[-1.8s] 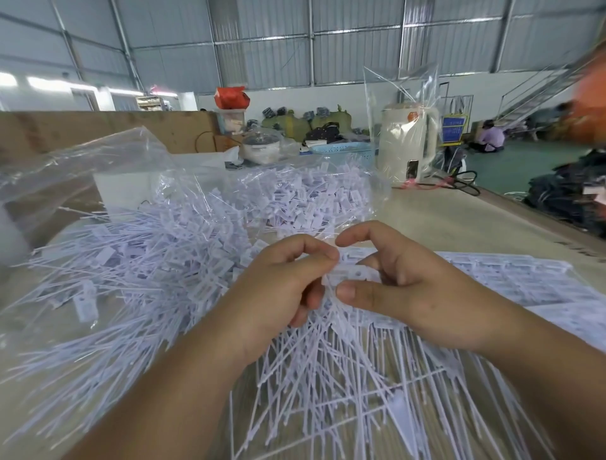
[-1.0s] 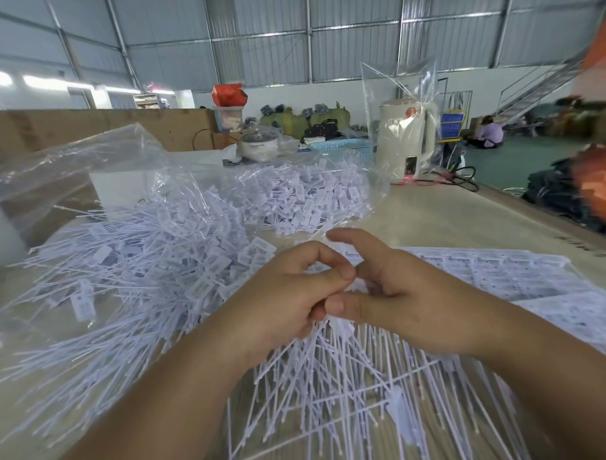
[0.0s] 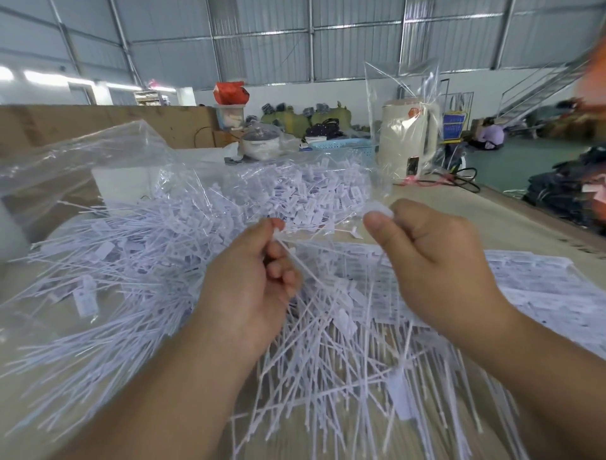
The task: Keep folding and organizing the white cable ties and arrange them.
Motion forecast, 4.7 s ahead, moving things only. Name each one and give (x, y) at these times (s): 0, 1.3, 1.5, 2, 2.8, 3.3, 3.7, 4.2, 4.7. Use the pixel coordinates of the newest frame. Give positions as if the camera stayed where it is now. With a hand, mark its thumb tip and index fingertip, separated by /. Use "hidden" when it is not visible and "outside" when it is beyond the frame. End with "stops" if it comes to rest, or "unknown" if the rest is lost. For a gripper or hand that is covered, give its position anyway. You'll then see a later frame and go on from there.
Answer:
bundle of white cable ties: (312, 280) (327, 298) (327, 299) (319, 280) (331, 306) (332, 295) (337, 319) (331, 308) (336, 298)
left hand: (276, 221)/(289, 224) (340, 237)/(340, 259) (328, 234)/(337, 253) (276, 215)/(291, 220) (345, 250)/(345, 255) (324, 240)/(331, 241) (365, 261)/(356, 269) (347, 258)/(341, 263) (318, 237)/(322, 236)
right hand: (368, 209)/(403, 255) (339, 271)/(376, 293) (337, 270)/(370, 293) (379, 203)/(402, 247) (338, 277)/(390, 296) (354, 245)/(362, 258) (321, 290)/(315, 246) (338, 281)/(374, 302) (356, 219)/(399, 255)

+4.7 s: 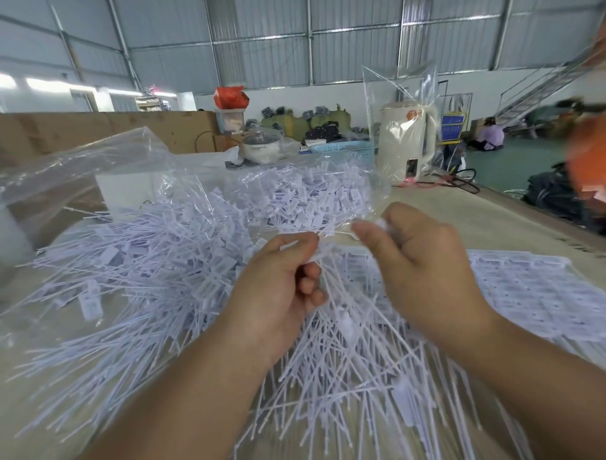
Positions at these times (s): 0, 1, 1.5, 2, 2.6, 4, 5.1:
bundle of white cable ties: (336, 299) (322, 304) (332, 298) (337, 301) (333, 309) (326, 300) (328, 323)
left hand: (318, 239)/(322, 238) (338, 269)/(327, 248) (334, 234)/(324, 233) (351, 246)/(334, 246) (356, 256)/(343, 254) (330, 242)/(318, 233) (357, 256)/(339, 251)
right hand: (354, 222)/(397, 256) (343, 266)/(365, 288) (373, 210)/(382, 248) (356, 243)/(347, 221) (337, 285)/(333, 201) (326, 258)/(366, 294) (315, 301)/(326, 211)

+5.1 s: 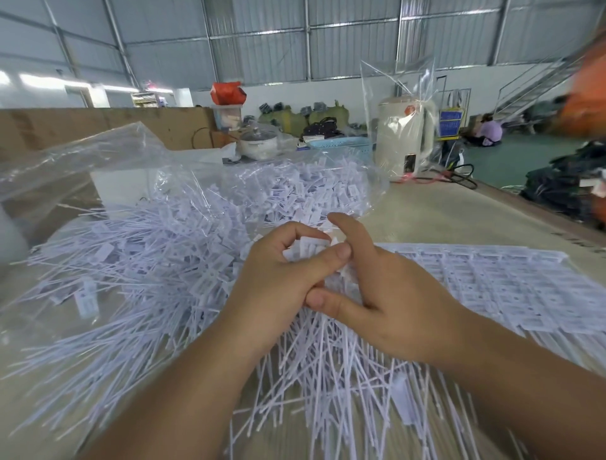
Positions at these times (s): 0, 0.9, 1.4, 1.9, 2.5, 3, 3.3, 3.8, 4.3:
bundle of white cable ties: (324, 318) (321, 306) (325, 304) (314, 299) (320, 311) (322, 294) (322, 299) (309, 293) (323, 295)
left hand: (354, 250)/(336, 246) (329, 254)/(326, 252) (330, 237)/(327, 253) (308, 219)/(307, 246) (346, 243)/(337, 240) (325, 229)/(325, 233) (338, 236)/(341, 236) (301, 222)/(305, 239) (334, 229)/(333, 234)
right hand: (311, 296)/(322, 206) (329, 282)/(358, 302) (320, 266)/(336, 284) (330, 244)/(361, 276) (312, 285)/(337, 188) (331, 259)/(330, 264) (335, 268)/(372, 293) (334, 229)/(368, 263) (331, 274)/(331, 234)

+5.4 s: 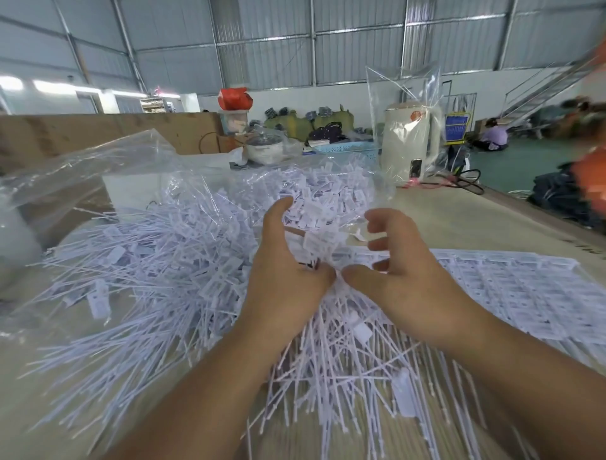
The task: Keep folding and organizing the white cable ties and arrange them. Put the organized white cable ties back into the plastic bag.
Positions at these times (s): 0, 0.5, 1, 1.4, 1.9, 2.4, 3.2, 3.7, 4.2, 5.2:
bundle of white cable ties: (327, 304) (336, 299) (317, 317) (311, 309) (317, 269) (307, 248) (275, 249) (264, 242) (293, 244) (269, 255)
left hand: (332, 263)/(298, 192) (348, 254)/(333, 191) (289, 286)/(281, 299) (300, 280)/(291, 285) (318, 233)/(299, 215) (312, 227)/(313, 202) (300, 226)/(290, 208) (278, 224)/(275, 195) (320, 241)/(295, 204) (290, 244)/(297, 236)
right hand: (336, 264)/(357, 209) (305, 328)/(300, 303) (295, 319)/(324, 288) (292, 305)/(316, 271) (304, 257)/(313, 233) (290, 248)/(297, 218) (277, 252)/(267, 240) (253, 294)/(279, 194) (296, 259)/(271, 273) (366, 386)/(328, 274)

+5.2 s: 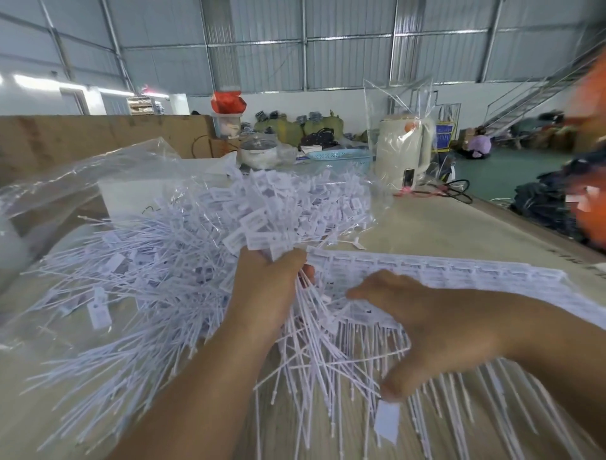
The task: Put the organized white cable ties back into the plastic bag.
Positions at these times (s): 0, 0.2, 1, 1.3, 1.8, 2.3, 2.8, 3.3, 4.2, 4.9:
bundle of white cable ties: (279, 266) (282, 262) (269, 256) (293, 273) (287, 266) (282, 268) (287, 269) (284, 274) (283, 262) (251, 242)
clear plastic bag of long white cable ties: (141, 242) (141, 242) (141, 242) (141, 242) (141, 242) (141, 242) (141, 242) (141, 242) (141, 242) (122, 244)
left hand: (299, 254)/(307, 247) (300, 250)/(315, 244) (293, 246)/(285, 259) (316, 278)/(314, 273) (294, 283)/(303, 267) (290, 273)/(291, 262) (292, 277)/(296, 262) (277, 253)/(280, 264) (286, 240)/(267, 240) (144, 328)/(126, 351)
right hand: (379, 395)/(337, 284) (369, 401)/(327, 286) (341, 304)/(330, 298) (339, 279)/(319, 272) (318, 278)/(353, 262) (290, 311)/(315, 320) (286, 304)/(259, 289) (247, 295)/(247, 286) (255, 280)/(281, 262) (207, 266)/(265, 220)

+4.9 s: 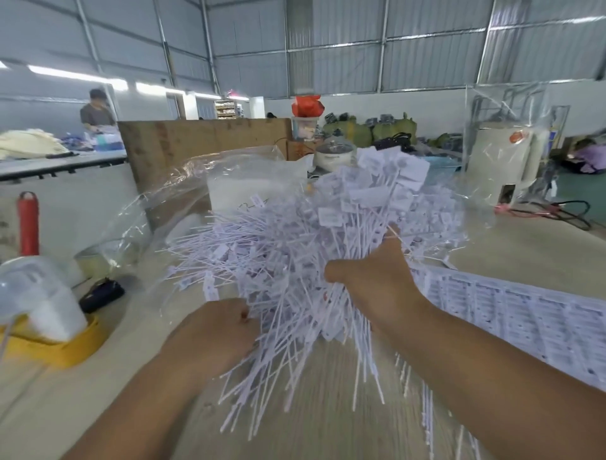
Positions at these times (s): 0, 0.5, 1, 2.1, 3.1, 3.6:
bundle of white cable ties: (355, 251) (290, 284) (299, 290) (280, 274) (264, 248) (261, 254)
clear plastic bag of long white cable ties: (232, 237) (228, 234) (226, 232) (256, 234) (249, 231) (252, 237)
left hand: (252, 315)/(238, 333) (279, 328)/(263, 342) (273, 342)/(273, 350) (201, 326)/(206, 331) (181, 261)/(185, 280) (191, 288)/(174, 303)
right hand: (318, 270)/(365, 230) (278, 312)/(297, 248) (287, 327)/(320, 255) (316, 291)/(290, 240) (295, 254)/(286, 229) (274, 297)/(274, 244)

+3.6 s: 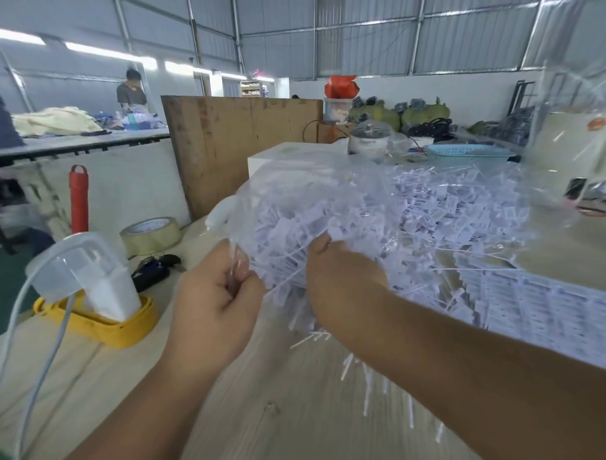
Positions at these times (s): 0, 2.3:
bundle of white cable ties: (312, 242) (302, 234)
left hand: (250, 276)/(235, 291) (266, 267)/(261, 261)
right hand: (326, 288)/(326, 231) (274, 264)/(280, 276)

